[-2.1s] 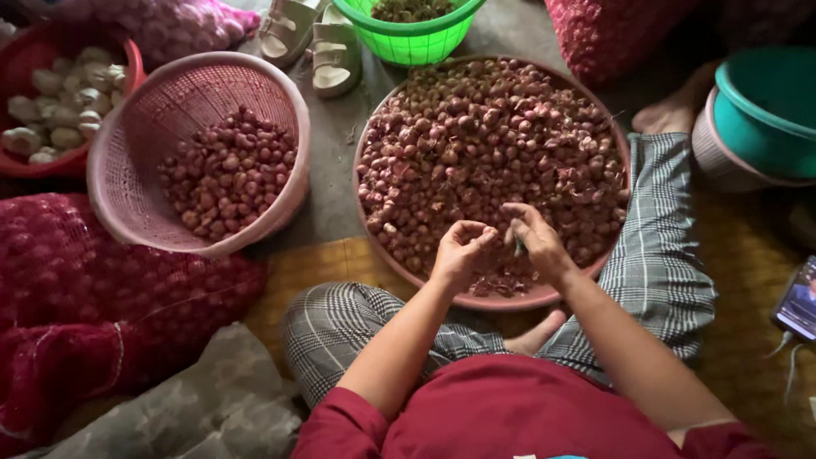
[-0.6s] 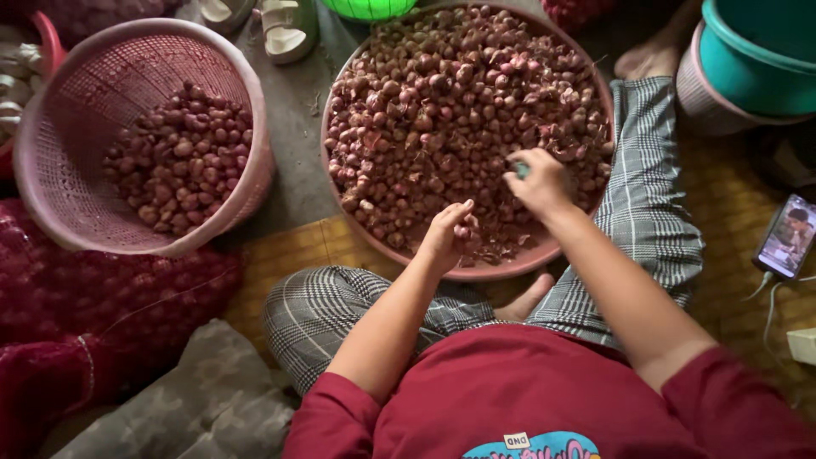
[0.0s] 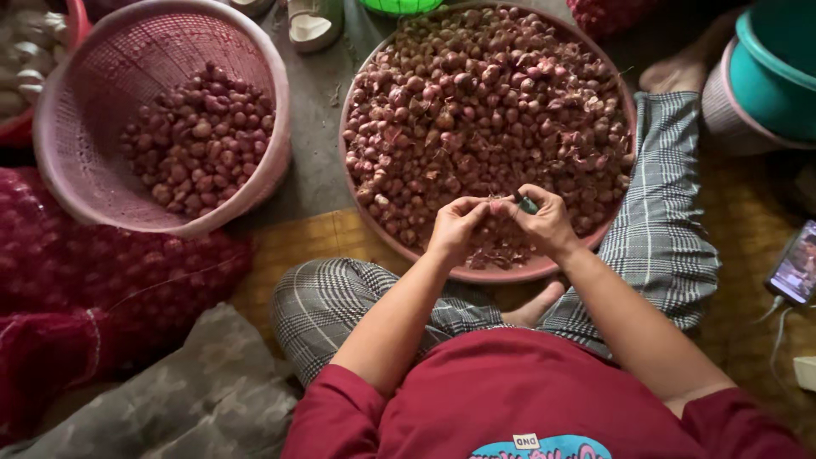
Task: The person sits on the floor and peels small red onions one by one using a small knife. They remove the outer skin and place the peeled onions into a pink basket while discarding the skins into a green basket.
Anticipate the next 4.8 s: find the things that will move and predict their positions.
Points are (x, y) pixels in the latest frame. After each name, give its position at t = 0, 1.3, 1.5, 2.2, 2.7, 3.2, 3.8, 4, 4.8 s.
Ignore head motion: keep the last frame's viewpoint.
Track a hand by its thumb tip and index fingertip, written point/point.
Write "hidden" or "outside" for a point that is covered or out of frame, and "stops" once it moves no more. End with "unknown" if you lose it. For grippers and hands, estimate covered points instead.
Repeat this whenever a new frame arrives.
small knife with teal handle: (525, 203) (502, 206) (502, 207) (522, 210) (525, 209) (513, 203) (520, 206) (513, 207) (528, 192)
small red onion: (497, 207) (490, 204) (492, 206) (496, 199) (491, 217) (480, 214) (465, 209) (461, 207) (471, 207)
left hand: (486, 204)/(491, 201) (486, 204)/(488, 200) (488, 206)/(489, 202) (500, 220)/(489, 196) (493, 210)/(501, 214) (470, 195)/(465, 211) (483, 206)/(487, 201) (484, 201)/(483, 203) (492, 209)/(492, 196)
right hand: (502, 207)/(502, 202) (504, 212)/(498, 200) (506, 210)/(498, 204) (508, 206)/(504, 204) (503, 216)/(506, 184) (509, 213)/(515, 202) (499, 209)/(498, 205) (496, 212)/(492, 199) (508, 195)/(502, 191)

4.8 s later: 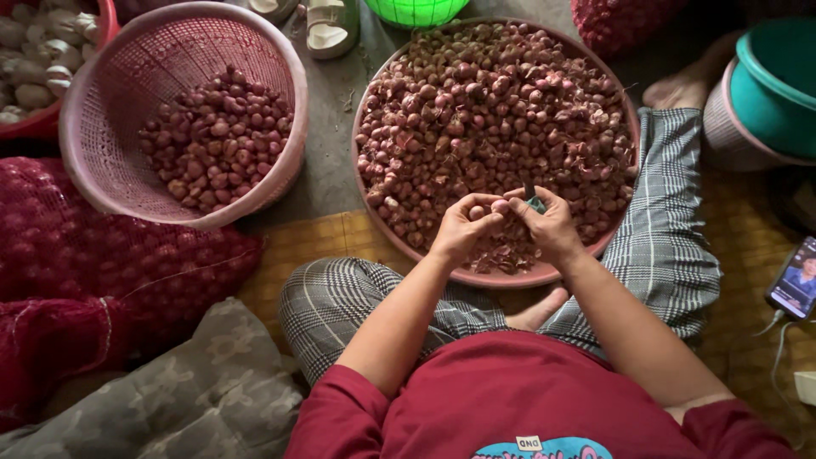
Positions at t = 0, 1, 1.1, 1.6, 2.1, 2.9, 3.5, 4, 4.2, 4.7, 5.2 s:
small knife with teal handle: (533, 200) (514, 219) (514, 219) (516, 216) (514, 210) (514, 209) (516, 212) (524, 211) (531, 208) (531, 202) (483, 224)
left hand: (497, 216)/(498, 203) (494, 213)/(492, 208) (495, 214)/(494, 208) (495, 211)/(497, 197) (492, 210)/(489, 197) (492, 210)/(490, 197) (485, 203)/(489, 192) (485, 205)/(493, 195) (485, 208)/(495, 201) (255, 63)/(245, 58) (464, 204)/(459, 196)
right hand: (513, 203)/(508, 198) (520, 215)/(504, 204) (520, 213)/(504, 203) (520, 214)/(506, 200) (513, 213)/(501, 198) (512, 212)/(503, 198) (513, 216)/(501, 197) (522, 204)/(511, 193) (517, 210)/(521, 182) (515, 209)/(518, 197) (483, 230)/(483, 215)

